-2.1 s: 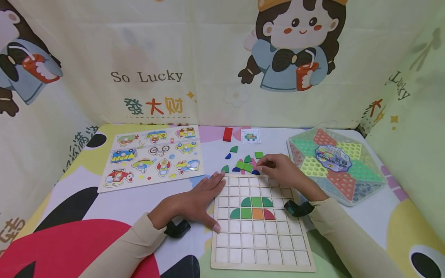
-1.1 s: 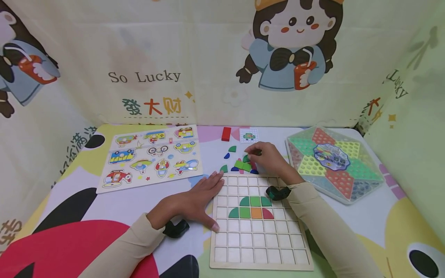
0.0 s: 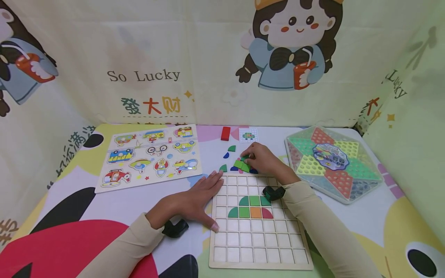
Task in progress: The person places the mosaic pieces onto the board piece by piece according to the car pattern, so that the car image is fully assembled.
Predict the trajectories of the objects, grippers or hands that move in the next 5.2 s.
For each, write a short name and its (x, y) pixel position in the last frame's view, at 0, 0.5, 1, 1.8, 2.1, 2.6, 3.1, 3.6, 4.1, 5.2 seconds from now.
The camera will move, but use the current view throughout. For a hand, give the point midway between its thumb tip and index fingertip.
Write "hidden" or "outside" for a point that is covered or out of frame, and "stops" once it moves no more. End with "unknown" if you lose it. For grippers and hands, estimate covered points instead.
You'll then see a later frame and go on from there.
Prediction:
dark green quarter-circle tile: (244, 158) (244, 158) (247, 156) (253, 155) (257, 160) (262, 168) (269, 179) (272, 190) (273, 200) (278, 213)
right hand: (243, 160) (242, 160) (245, 155) (254, 155) (258, 162) (263, 169) (269, 180) (273, 191) (274, 201) (278, 215)

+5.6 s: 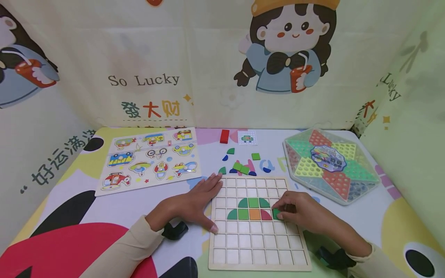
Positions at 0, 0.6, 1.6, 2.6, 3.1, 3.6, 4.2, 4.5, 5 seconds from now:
right hand: (277, 215) (275, 215) (259, 186) (243, 162) (237, 156) (233, 151) (230, 151) (229, 152) (232, 148)

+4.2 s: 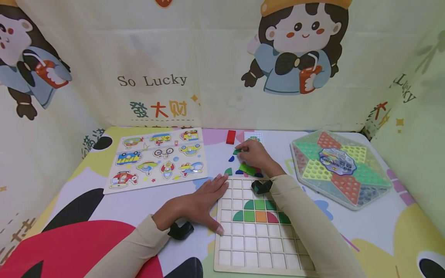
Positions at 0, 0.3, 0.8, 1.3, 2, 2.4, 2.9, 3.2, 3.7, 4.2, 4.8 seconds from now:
dark green quarter-circle tile: (237, 152) (236, 153) (239, 150) (240, 151) (242, 157) (243, 164) (243, 174) (244, 184) (244, 196) (242, 206) (236, 221)
right hand: (237, 152) (236, 153) (239, 149) (240, 152) (240, 159) (243, 165) (242, 176) (242, 185) (243, 198) (240, 209) (233, 222)

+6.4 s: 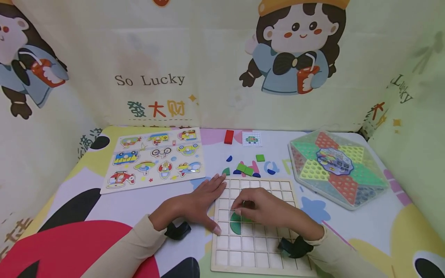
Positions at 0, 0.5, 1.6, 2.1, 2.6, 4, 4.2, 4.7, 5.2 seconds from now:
light green square tile: (241, 167) (241, 167) (241, 168) (241, 167) (238, 166) (250, 174) (253, 177) (253, 192) (249, 211)
right hand: (235, 214) (237, 181) (241, 169) (240, 169) (238, 167) (253, 174) (254, 178) (253, 192) (248, 211)

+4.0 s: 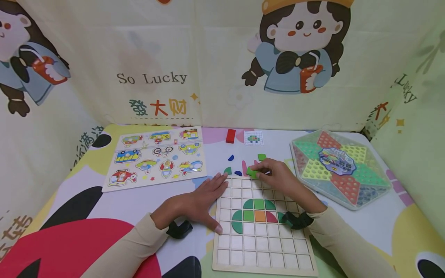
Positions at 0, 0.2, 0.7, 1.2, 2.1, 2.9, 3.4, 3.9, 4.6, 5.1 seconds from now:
light green square tile: (252, 173) (255, 176) (255, 192) (251, 211) (249, 227) stops
right hand: (255, 174) (256, 177) (255, 191) (250, 211) (245, 229) (250, 200) (253, 177) (251, 169) stops

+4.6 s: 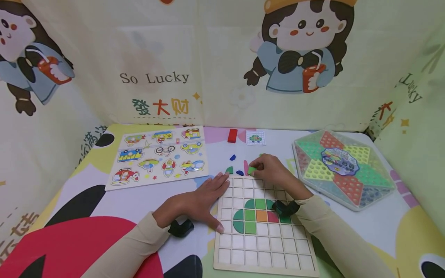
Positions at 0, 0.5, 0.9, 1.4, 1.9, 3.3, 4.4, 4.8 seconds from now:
light green square tile: (252, 170) (250, 169) (250, 172) (252, 186) (254, 206) (262, 228) stops
right hand: (250, 171) (250, 168) (252, 172) (252, 185) (254, 207) (260, 227) (262, 178) (265, 165)

